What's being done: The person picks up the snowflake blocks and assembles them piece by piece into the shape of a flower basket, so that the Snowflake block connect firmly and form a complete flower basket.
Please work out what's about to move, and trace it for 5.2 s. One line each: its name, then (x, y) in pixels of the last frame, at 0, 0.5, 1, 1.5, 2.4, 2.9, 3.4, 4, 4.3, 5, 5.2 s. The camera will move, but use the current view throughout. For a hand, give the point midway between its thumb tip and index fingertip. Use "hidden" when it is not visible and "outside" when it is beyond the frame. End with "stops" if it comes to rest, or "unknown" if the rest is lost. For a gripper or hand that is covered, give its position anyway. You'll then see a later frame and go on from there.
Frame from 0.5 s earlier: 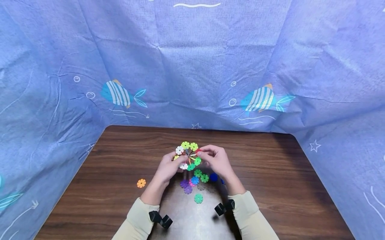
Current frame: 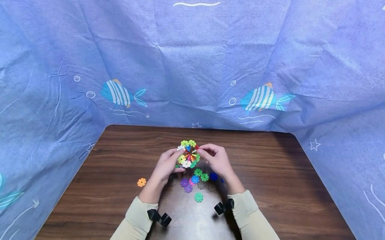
multicolored snowflake block assembly: (188, 154) (188, 154) (189, 154) (190, 153) (195, 163) (195, 162) (187, 152) stops
bright green snowflake block: (198, 173) (198, 173) (198, 173) (198, 173) (198, 173) (198, 173) (198, 173) (196, 172) (200, 158) (201, 149) (200, 151)
right hand: (198, 151) (194, 157) (201, 151) (202, 152) (203, 156) (204, 155) (206, 164) (197, 173) (201, 159) (203, 148) (202, 150)

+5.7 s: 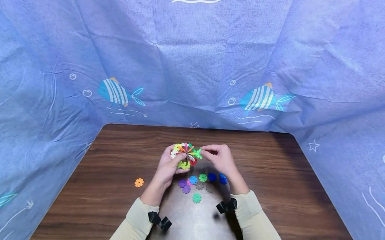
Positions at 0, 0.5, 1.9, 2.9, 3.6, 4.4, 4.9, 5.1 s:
bright green snowflake block: (199, 154) (198, 155) (195, 150) (191, 146) (193, 145) stops
bright green snowflake block: (203, 177) (203, 177) (202, 177) (201, 151) stops
right hand: (200, 152) (200, 153) (201, 178) (200, 154) (201, 152) (198, 154) (200, 152) (200, 151)

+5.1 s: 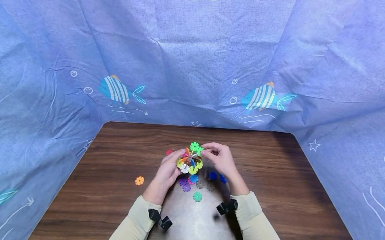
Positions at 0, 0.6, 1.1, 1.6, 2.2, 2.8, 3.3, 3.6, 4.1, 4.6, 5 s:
bright green snowflake block: (195, 147) (194, 150) (187, 145) (186, 144) (187, 144) stops
bright green snowflake block: (200, 151) (200, 152) (195, 146) (194, 144) (196, 144) stops
light blue snowflake block: (223, 177) (223, 177) (223, 177) (223, 174) (210, 147) (204, 148) stops
right hand: (202, 150) (203, 151) (218, 158) (224, 175) (212, 147) (206, 147) (206, 148) (204, 149) (206, 151) (203, 148) (203, 148)

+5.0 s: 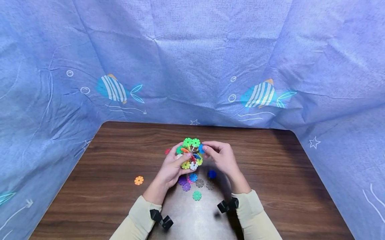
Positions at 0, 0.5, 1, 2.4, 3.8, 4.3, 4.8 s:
bright green snowflake block: (188, 142) (187, 143) (188, 143) (178, 149) (176, 149) (180, 151) (181, 152)
bright green snowflake block: (196, 143) (195, 143) (196, 143) (183, 143) (182, 142) (186, 144) (188, 146)
light blue snowflake block: (202, 149) (200, 150) (202, 149) (193, 143) (191, 142) (195, 143) (196, 146)
dark blue snowflake block: (216, 181) (216, 181) (216, 181) (216, 181) (200, 146) (202, 148) (205, 151)
right hand: (202, 147) (201, 151) (203, 149) (213, 152) (206, 147) (203, 148) (203, 152)

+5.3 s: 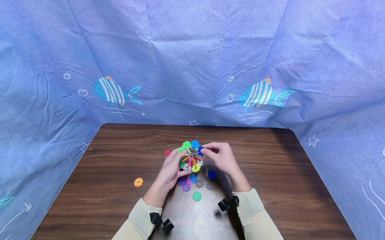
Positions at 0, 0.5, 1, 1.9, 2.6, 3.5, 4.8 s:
multicolored snowflake block assembly: (191, 157) (197, 162) (198, 168) (195, 156) (194, 155) (195, 156) (194, 159)
bright green snowflake block: (181, 150) (187, 162) (188, 170) (189, 164) (189, 163) (189, 164) (187, 166)
bright green snowflake block: (186, 145) (189, 153) (190, 162) (187, 158) (187, 157) (187, 159) (185, 159)
light blue snowflake block: (195, 145) (196, 149) (195, 154) (187, 146) (186, 146) (187, 147) (189, 148)
dark blue snowflake block: (200, 151) (204, 152) (202, 156) (195, 143) (193, 142) (195, 144) (197, 147)
royal blue snowflake block: (212, 175) (212, 175) (212, 175) (211, 176) (212, 167) (204, 147) (204, 151)
left hand: (186, 150) (190, 155) (193, 159) (185, 151) stops
right hand: (202, 151) (205, 150) (202, 154) (212, 171) (214, 168) (207, 146) (204, 149)

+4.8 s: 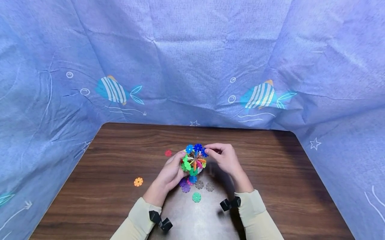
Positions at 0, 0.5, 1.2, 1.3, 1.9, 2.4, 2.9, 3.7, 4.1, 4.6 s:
multicolored snowflake block assembly: (194, 160) (193, 161) (196, 164) (197, 164) (190, 154) stops
light blue snowflake block: (189, 149) (190, 149) (191, 153) (191, 153) (181, 147) (182, 145) (181, 145) (181, 145) (183, 146) (185, 147)
dark blue snowflake block: (198, 148) (197, 149) (198, 152) (198, 151) (187, 141) (188, 141) (187, 141) (188, 140) (190, 141) (192, 142)
royal blue snowflake block: (205, 152) (203, 153) (204, 155) (203, 154) (195, 142) (196, 142) (195, 142) (196, 141) (198, 142) (200, 143)
gray snowflake block: (209, 187) (209, 187) (209, 187) (209, 187) (209, 187) (209, 188) (209, 183) (206, 149) stops
left hand: (188, 152) (188, 152) (192, 157) (192, 158) (184, 151) (184, 149) (183, 149) (182, 147) (185, 149) (187, 149)
right hand: (205, 150) (203, 151) (203, 150) (202, 150) (210, 167) (208, 187) (210, 184) (208, 146) (207, 147) (205, 149)

